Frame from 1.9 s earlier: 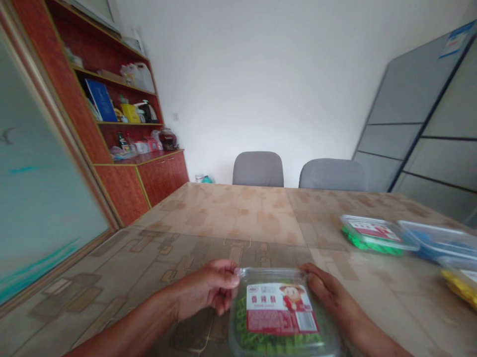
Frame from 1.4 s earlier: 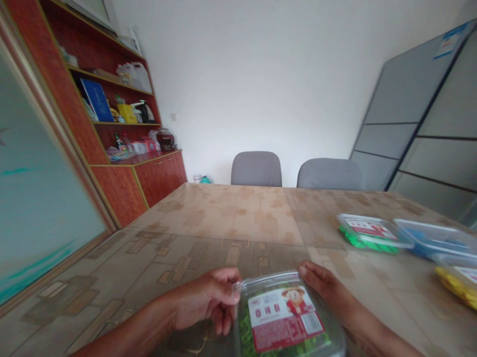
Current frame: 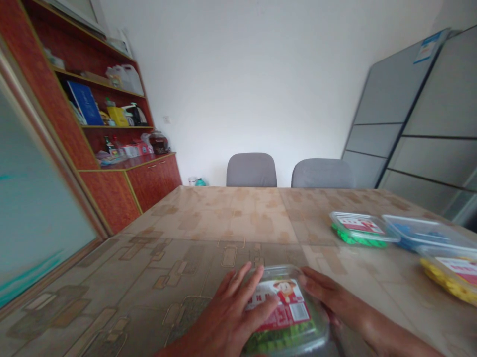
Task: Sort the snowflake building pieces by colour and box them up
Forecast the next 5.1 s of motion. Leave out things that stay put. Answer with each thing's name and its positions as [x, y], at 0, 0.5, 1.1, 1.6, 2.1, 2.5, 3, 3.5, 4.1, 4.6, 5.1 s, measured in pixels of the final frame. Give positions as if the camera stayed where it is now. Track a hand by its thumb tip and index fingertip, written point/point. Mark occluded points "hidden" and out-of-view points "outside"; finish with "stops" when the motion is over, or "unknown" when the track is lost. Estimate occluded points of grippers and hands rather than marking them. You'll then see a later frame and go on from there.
clear lidded box of light green pieces: [282, 312] [282, 316] [281, 314] [275, 312] [275, 314] [272, 315] [275, 311] [310, 276] [393, 275] [385, 272] [398, 276]
left hand: outside/[279, 302] outside/[282, 307] outside/[285, 310] outside/[257, 280] outside/[280, 315] outside/[277, 309] outside/[262, 280] [303, 313]/[290, 247] [380, 320]/[360, 256] outside outside
right hand: [299, 280]/[292, 287] [311, 304]/[292, 288] [311, 306]/[295, 290] [319, 306]/[306, 270] [297, 353]/[281, 303] [305, 349]/[287, 294] [314, 299]/[301, 273] [345, 263]/[332, 252] [440, 268]/[428, 270] [385, 272]/[360, 260] [410, 245]/[391, 237]

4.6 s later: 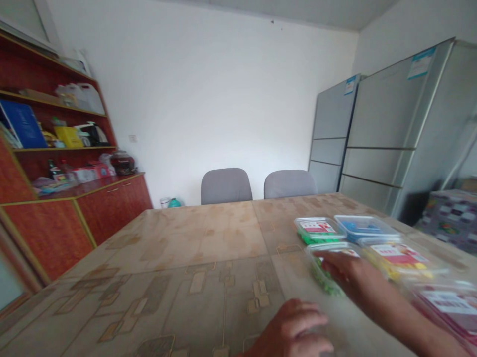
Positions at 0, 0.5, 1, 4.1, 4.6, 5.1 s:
clear lidded box of light green pieces: [334, 268] [344, 269] [337, 264] [275, 262] stops
clear plastic tub for red pieces: [449, 317] [449, 317] [449, 317] outside outside outside
clear lid with maroon and white label: [452, 302] [452, 302] [452, 302] [122, 353] outside outside
bunch of red snowflake pieces: [449, 327] [449, 327] [449, 327] outside outside outside
left hand: outside/[329, 353] outside outside outside/[150, 307] outside/[165, 309] [154, 334]/[148, 352]
right hand: [331, 267]/[315, 260] [347, 240]/[336, 235] [354, 276]/[337, 262] outside/[171, 303] [184, 343]/[185, 315] [191, 325]/[190, 334]

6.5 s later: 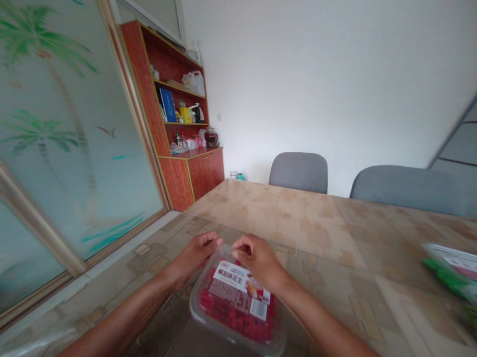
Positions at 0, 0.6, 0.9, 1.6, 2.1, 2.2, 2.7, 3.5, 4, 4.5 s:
clear plastic tub for red pieces: [238, 307] [240, 312] [239, 314] [247, 308] [252, 304] [251, 303] [252, 290] stops
clear lid with maroon and white label: [238, 292] [240, 297] [239, 299] [248, 290] [252, 287] [252, 285] [253, 272] [255, 271] [257, 276] [229, 261]
bunch of red snowflake pieces: [238, 314] [240, 318] [240, 321] [248, 313] [252, 309] [252, 308] [252, 294] [253, 292] [253, 294] [255, 289]
left hand: [225, 240]/[214, 252] [226, 244]/[215, 258] [227, 241]/[222, 254] [229, 251]/[223, 264] [227, 256]/[222, 263] [227, 256]/[222, 264] [229, 246]/[223, 254] [229, 243]/[229, 244] [222, 247]/[231, 236] [206, 227]/[210, 216]
right hand: [236, 254]/[232, 255] [238, 258]/[234, 261] [237, 256]/[238, 262] [244, 251]/[244, 257] [250, 247]/[248, 254] [250, 246]/[249, 253] [256, 240]/[252, 243] [257, 236]/[262, 245] [265, 230]/[266, 240] [267, 220]/[267, 234]

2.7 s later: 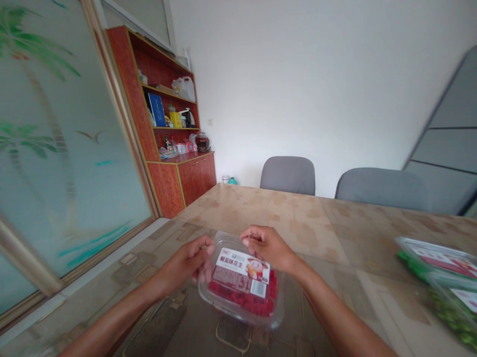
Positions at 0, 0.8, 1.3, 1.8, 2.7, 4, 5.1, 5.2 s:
clear plastic tub for red pieces: [241, 292] [242, 289] [242, 291] [243, 290] [242, 284] [246, 232] [219, 221] [219, 223]
clear lid with maroon and white label: [241, 274] [243, 271] [244, 276] [218, 265] [144, 286] [158, 294] stops
bunch of red snowflake pieces: [242, 296] [243, 293] [241, 294] [244, 290] [242, 283] [246, 231] [237, 248] [238, 252]
left hand: [219, 249]/[213, 258] [218, 247]/[219, 248] [211, 251]/[220, 240] [196, 232]/[200, 221] [129, 256]/[129, 260] [234, 225]/[230, 213] [219, 229]/[222, 203] [218, 233]/[226, 206]
right hand: [245, 242]/[242, 245] [246, 238]/[251, 247] [252, 232]/[254, 242] [256, 223]/[256, 236] [258, 260]/[273, 274] [293, 248]/[290, 245] [294, 254]/[286, 251] [292, 256]/[286, 252]

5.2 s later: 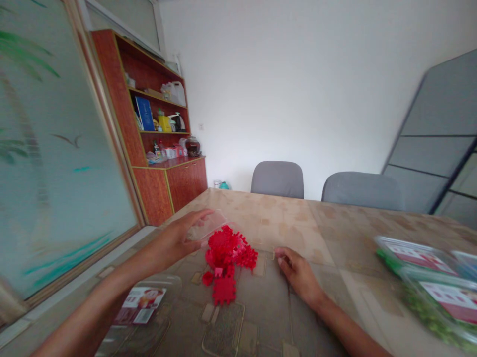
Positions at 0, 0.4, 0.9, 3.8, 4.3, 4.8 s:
clear plastic tub for red pieces: [207, 229] [206, 226] [205, 218] [210, 210] stops
bunch of red snowflake pieces: [227, 258] [228, 269] stops
left hand: [206, 240]/[214, 212] [197, 237]/[208, 208] [199, 229]/[201, 201] outside unknown

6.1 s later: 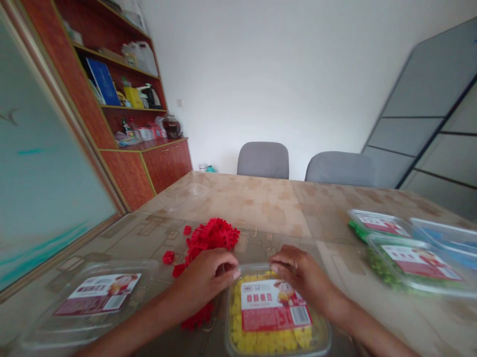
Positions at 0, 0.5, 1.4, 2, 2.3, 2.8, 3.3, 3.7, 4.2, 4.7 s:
clear tub of yellow pieces: [274, 317] [275, 322] [280, 313] [279, 319] [279, 317] [279, 316] [284, 318] [286, 323] [271, 317] [262, 304]
clear lid with pink and white label: [274, 304] [277, 313] [284, 304] [285, 314] [286, 312] [285, 311] [289, 314] [291, 319] [276, 307] [295, 262]
left hand: [239, 272]/[240, 275] [241, 278]/[237, 273] [249, 280]/[239, 279] [255, 288]/[245, 282] [252, 281]/[241, 279] [245, 270]/[247, 277] [251, 284]/[250, 294] [251, 297]/[247, 294] [243, 268]/[238, 271] [236, 259]/[231, 265]
right hand: [272, 265]/[274, 280] [252, 272]/[249, 277] [244, 267]/[247, 270] [248, 269]/[247, 275] [250, 265]/[252, 274] [248, 262]/[252, 271] [251, 278]/[253, 285] [248, 281]/[250, 289] [261, 285]/[262, 281] [290, 222]/[281, 233]

